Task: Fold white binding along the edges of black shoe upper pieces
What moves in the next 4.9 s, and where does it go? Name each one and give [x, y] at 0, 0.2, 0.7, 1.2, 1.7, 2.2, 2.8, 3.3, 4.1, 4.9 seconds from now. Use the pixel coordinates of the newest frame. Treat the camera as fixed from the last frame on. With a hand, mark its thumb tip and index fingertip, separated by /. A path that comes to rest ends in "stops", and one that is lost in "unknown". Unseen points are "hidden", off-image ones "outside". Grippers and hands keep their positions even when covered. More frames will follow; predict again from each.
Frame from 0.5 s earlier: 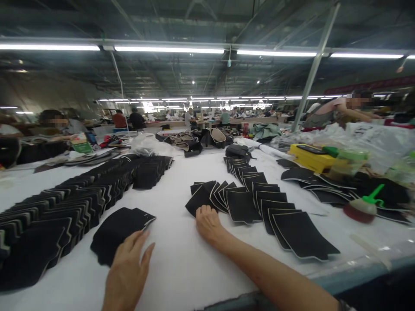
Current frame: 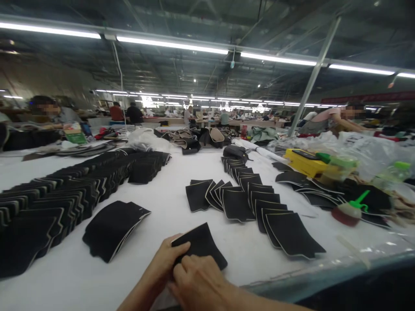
black shoe upper piece: [200, 247] [196, 300] outside outside outside outside outside outside outside outside
left hand: [194, 242]/[189, 244] [194, 273]/[195, 273] outside outside outside outside outside outside outside outside
right hand: [172, 285]/[176, 275] [209, 263]/[209, 245] outside outside outside outside outside outside outside outside

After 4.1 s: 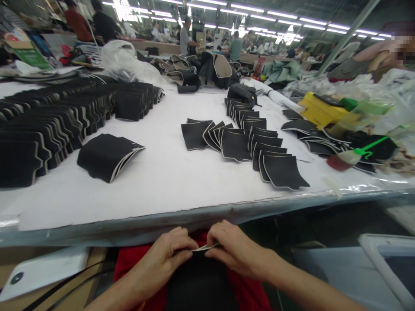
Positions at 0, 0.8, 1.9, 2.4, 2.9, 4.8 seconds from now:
black shoe upper piece: [200, 283] [201, 287] [188, 239] [163, 206] [101, 146] [103, 155]
black shoe upper piece: [194, 135] [194, 135] [194, 135] [194, 135] [192, 133] [182, 263]
left hand: [194, 251]/[199, 262] [203, 251]/[205, 262] [182, 241]/[182, 247] unknown

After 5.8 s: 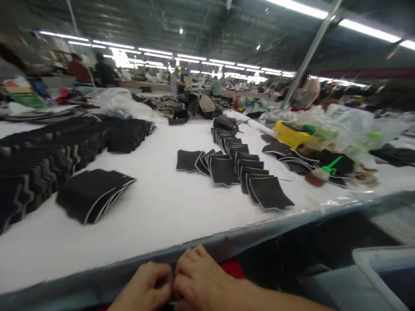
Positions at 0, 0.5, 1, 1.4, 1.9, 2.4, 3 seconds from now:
left hand: [168, 284]/[160, 295] [173, 276]/[170, 301] [163, 304]/outside [164, 309]/outside [179, 297]/outside [180, 302]/outside [195, 293]/[201, 308]
right hand: outside/[179, 291] [181, 302]/[175, 305] [180, 294]/[176, 299] [179, 294]/[179, 303] [183, 298]/[187, 300] [196, 291]/[200, 292] [202, 298]/[197, 286]

